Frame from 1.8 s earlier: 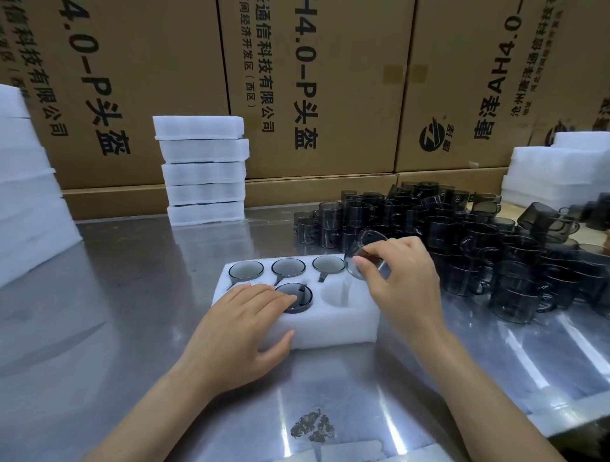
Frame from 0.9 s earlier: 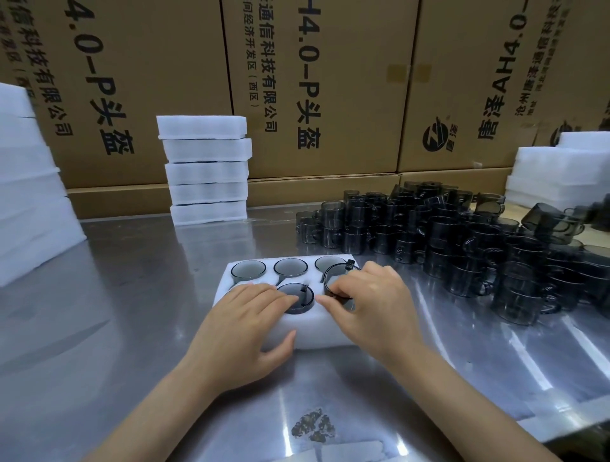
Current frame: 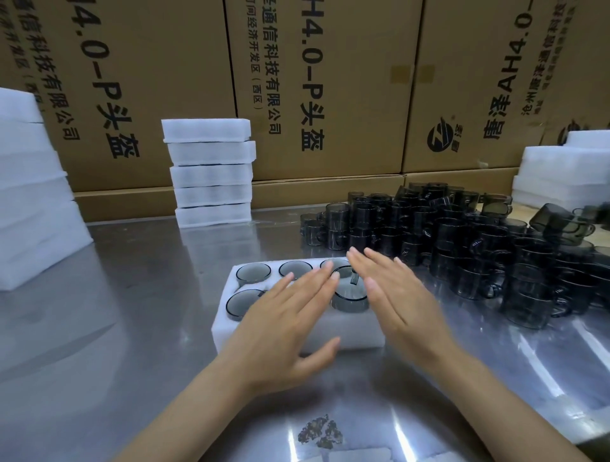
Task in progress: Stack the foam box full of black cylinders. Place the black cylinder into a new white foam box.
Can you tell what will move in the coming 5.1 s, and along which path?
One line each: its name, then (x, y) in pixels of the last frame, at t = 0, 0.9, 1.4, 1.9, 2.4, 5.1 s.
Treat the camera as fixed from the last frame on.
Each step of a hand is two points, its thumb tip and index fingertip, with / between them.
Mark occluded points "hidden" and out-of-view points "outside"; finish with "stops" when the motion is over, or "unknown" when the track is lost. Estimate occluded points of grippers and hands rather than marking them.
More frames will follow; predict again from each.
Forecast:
white foam box: (300, 305) (300, 305) (299, 305) (264, 278) (238, 255) (193, 105)
black glass cup: (350, 289) (346, 298) (349, 297) (316, 279) (282, 253) hidden
left hand: (338, 336)/(335, 277) (348, 338)/(342, 280) (238, 277)/(242, 279) (223, 281)/(227, 252) (193, 256)/(197, 239) unknown
right hand: (366, 277)/(346, 250) (348, 296)/(338, 271) (356, 273)/(352, 266) (316, 274)/(324, 239) (277, 257)/(284, 255) unknown

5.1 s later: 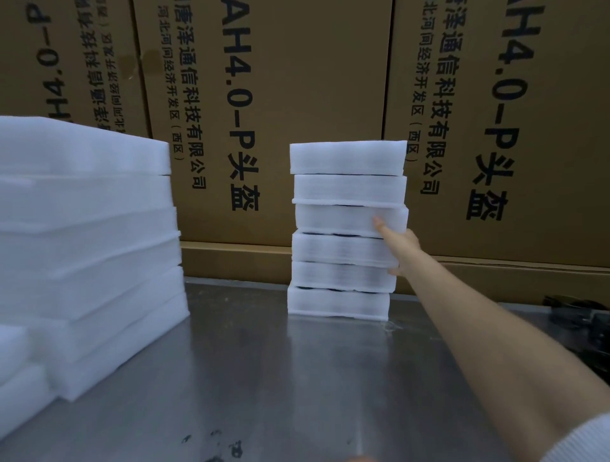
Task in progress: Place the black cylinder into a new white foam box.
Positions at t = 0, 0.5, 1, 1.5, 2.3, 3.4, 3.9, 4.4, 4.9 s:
white foam box: (10, 351) (10, 351) (10, 351) (10, 351) (10, 351) (110, 441) outside outside outside

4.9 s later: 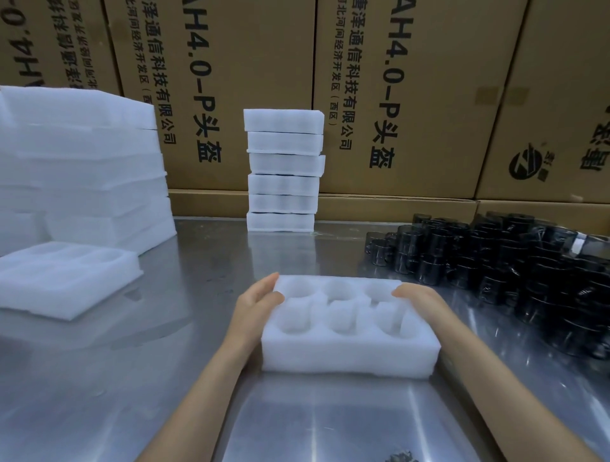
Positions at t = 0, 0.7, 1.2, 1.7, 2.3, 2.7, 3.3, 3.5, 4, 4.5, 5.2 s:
black glass cup: (410, 239) (406, 237) (400, 236) (308, 263) (299, 280) (300, 285) (306, 285) stops
black glass cup: hidden hidden hidden (401, 261) (401, 261) (401, 261) (401, 261) (401, 261) (401, 261) (400, 258) (349, 270)
left hand: (280, 297)/(278, 273) (281, 298)/(285, 276) (287, 297)/(286, 277) (275, 291)/(290, 277) (277, 278)/(294, 271) (298, 274)/(301, 247) (300, 294)/(302, 268) (300, 303)/(292, 266) (297, 306)/(302, 269) (300, 304)/(301, 270) (303, 303)/(302, 269)
right hand: (391, 296)/(387, 295) (399, 244)/(406, 230) (410, 232)/(406, 237) (313, 260)/(309, 263) (299, 281)/(297, 286) (308, 277)/(299, 250) (307, 288)/(299, 269) (332, 249)/(327, 264) (403, 260)/(402, 238) (408, 260)/(401, 258) (358, 280)/(349, 277)

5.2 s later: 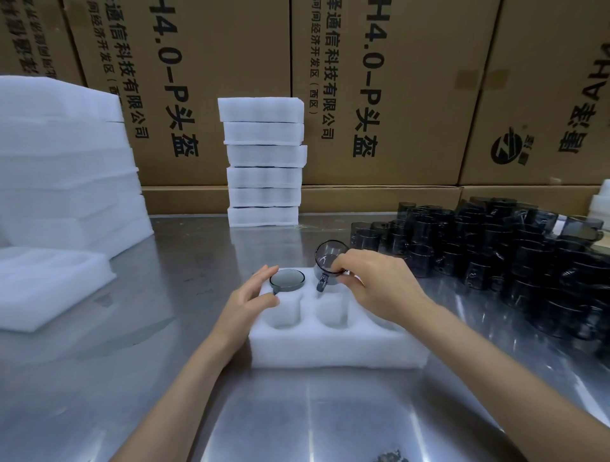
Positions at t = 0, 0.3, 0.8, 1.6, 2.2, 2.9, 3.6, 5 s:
black glass cup: (331, 262) (330, 273) (332, 274) (332, 284) (338, 281) stops
black glass cup: (419, 260) (419, 260) (419, 260) (419, 260) (419, 260) (392, 241) (376, 272) (384, 284)
left hand: (285, 300)/(283, 264) (279, 301)/(285, 263) (317, 281)/(322, 242) (339, 306)/(330, 265) (307, 277)/(323, 277) (310, 282)/(325, 285) (311, 283)/(323, 286) (384, 307)/(376, 275)
right hand: (341, 272)/(333, 269) (337, 280)/(328, 277) (348, 275)/(329, 241) (339, 289)/(327, 263) (417, 269)/(422, 246) (397, 247)/(397, 246) (375, 277)/(370, 278) (392, 286)/(370, 265)

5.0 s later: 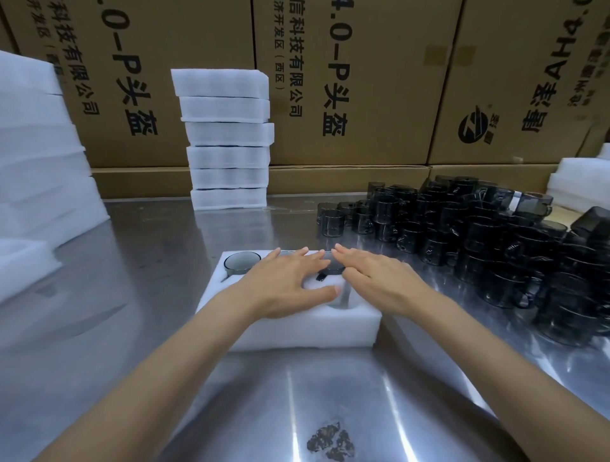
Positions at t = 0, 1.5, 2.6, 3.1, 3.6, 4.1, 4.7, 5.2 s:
white foam box: (289, 299) (289, 299) (289, 299) (290, 298) (300, 297) stops
black glass cup: (386, 211) (380, 203) (330, 279) (269, 266) (240, 281) (246, 285) (250, 296) (255, 299)
left hand: (337, 286)/(333, 255) (313, 298)/(309, 290) (307, 301)/(306, 288) (200, 251)/(206, 238) (214, 252)/(237, 243) (231, 255)/(264, 266) (238, 287)/(257, 258) (248, 311)/(265, 272)
right hand: (347, 265)/(328, 245) (375, 217)/(382, 209) (332, 292)/(335, 296) (263, 281)/(269, 283) (235, 289)/(234, 282) (232, 297)/(233, 291) (248, 310)/(250, 262) (252, 314)/(253, 271)

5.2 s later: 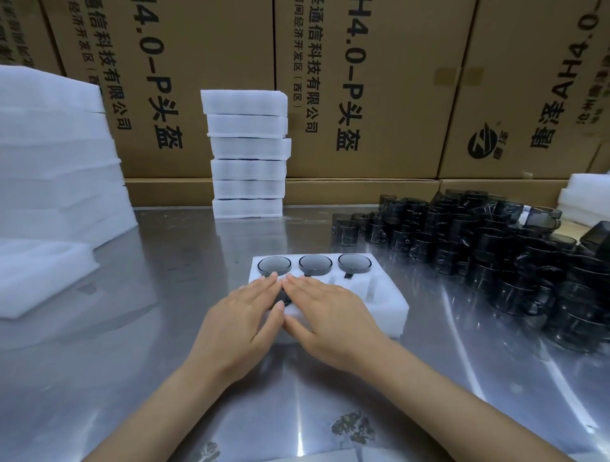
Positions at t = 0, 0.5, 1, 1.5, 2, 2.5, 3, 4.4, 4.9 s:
black glass cup: (348, 233) (348, 233) (348, 233) (349, 237) (331, 237) (320, 279) (319, 274) (325, 276) (325, 294)
left hand: (279, 305)/(290, 273) (289, 306)/(287, 304) (301, 317)/(283, 312) (300, 317)/(282, 312) (299, 317)/(280, 314) (301, 318)/(281, 314) (299, 317)/(279, 315) (331, 319)/(322, 263) (330, 335)/(325, 291)
right hand: (279, 311)/(279, 273) (363, 242)/(359, 231) (347, 236)/(346, 228) (355, 237)/(352, 238) (343, 250)/(342, 247) (317, 296)/(319, 294) (336, 287)/(325, 284) (329, 286)/(321, 249) (331, 293)/(317, 269)

